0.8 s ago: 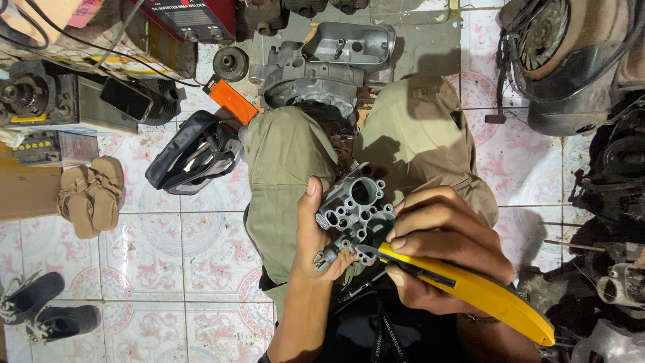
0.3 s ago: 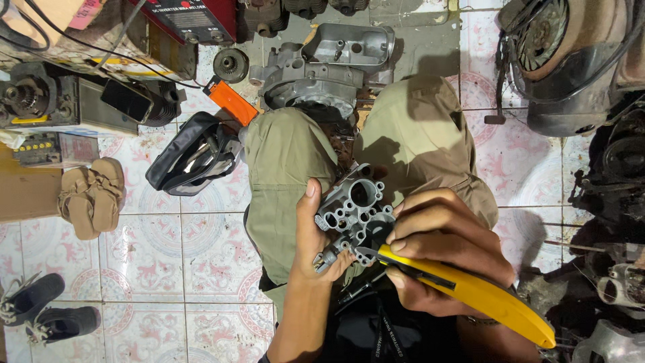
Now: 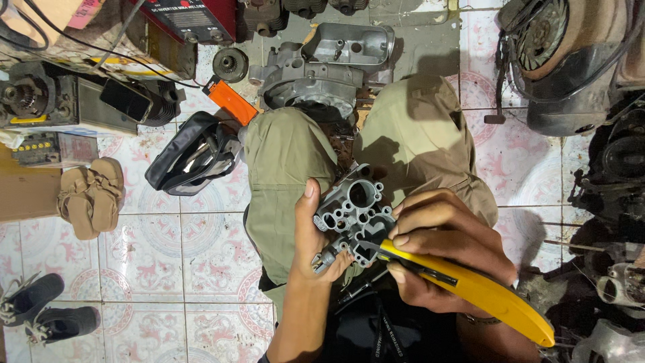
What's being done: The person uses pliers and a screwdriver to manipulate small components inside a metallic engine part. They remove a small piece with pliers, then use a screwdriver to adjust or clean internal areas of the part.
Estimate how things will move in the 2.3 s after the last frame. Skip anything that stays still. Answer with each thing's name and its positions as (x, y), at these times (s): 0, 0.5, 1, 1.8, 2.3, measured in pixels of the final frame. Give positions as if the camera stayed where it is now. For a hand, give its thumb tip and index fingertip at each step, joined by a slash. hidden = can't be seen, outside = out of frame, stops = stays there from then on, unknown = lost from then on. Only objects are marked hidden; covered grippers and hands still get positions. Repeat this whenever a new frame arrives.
left hand: (312, 185)/(373, 190) (314, 186)/(373, 189) (319, 190)/(374, 180) (320, 192)/(373, 190) (322, 197)/(376, 169)
right hand: (393, 274)/(400, 250) (397, 266)/(402, 239) (397, 265)/(407, 236) (401, 252)/(414, 231) (400, 255)/(417, 231)

